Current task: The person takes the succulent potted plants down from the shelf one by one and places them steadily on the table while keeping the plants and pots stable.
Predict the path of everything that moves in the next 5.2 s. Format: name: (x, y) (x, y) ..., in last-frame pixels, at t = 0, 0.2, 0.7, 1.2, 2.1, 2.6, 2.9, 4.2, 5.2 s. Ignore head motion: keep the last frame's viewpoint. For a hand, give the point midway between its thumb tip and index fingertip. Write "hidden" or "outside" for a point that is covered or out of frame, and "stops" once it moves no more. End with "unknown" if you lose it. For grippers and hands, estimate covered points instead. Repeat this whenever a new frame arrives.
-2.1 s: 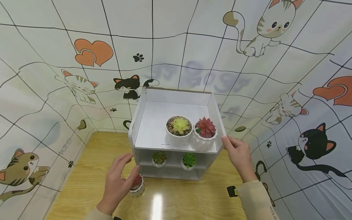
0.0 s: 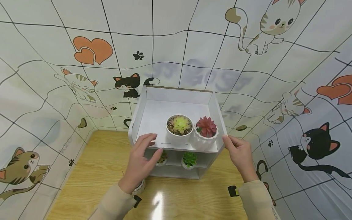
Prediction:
left hand: (162, 143) (165, 142) (169, 137) (171, 134) (174, 128) (176, 127) (178, 126) (179, 128) (177, 129)

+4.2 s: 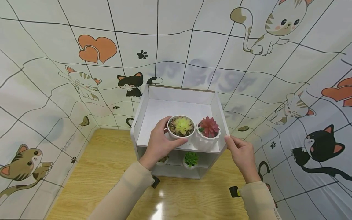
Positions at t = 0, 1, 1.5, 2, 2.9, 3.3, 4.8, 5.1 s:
yellow-green succulent in round white pot: (181, 128) (180, 129) (179, 131) (177, 133) (174, 135) (173, 136) (168, 142) (168, 143)
left hand: (181, 128) (180, 129) (180, 131) (179, 133) (175, 136) (174, 138) (169, 144) (169, 145)

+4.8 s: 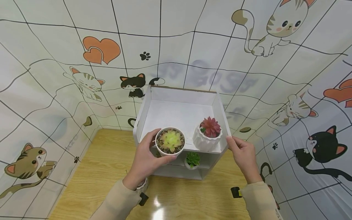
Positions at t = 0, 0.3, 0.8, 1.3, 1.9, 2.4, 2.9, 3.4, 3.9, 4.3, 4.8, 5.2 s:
yellow-green succulent in round white pot: (170, 142) (169, 143) (169, 146) (168, 148) (165, 152) (161, 155) (159, 158) (159, 162) (158, 165) (158, 169) (158, 172) (159, 175)
left hand: (171, 144) (171, 145) (170, 147) (169, 150) (165, 154) (162, 158) (160, 159) (160, 164) (159, 168) (159, 171) (159, 174) (160, 177)

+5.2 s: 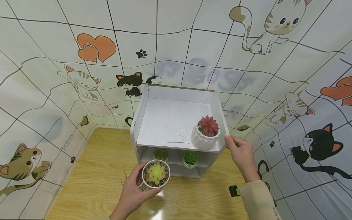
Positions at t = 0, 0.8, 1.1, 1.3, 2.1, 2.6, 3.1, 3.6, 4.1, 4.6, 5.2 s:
yellow-green succulent in round white pot: (156, 174) (157, 179) (157, 180) (157, 181) (159, 183) (160, 185) (159, 186) (160, 187) stops
left hand: (157, 176) (158, 181) (159, 182) (159, 183) (160, 185) (160, 187) (161, 187) stops

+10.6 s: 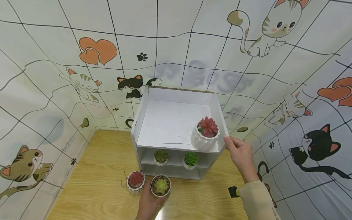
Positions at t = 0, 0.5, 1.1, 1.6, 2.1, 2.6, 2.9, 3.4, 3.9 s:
left hand: (161, 189) (160, 187) (151, 168) (140, 146) (136, 129) (137, 122) stops

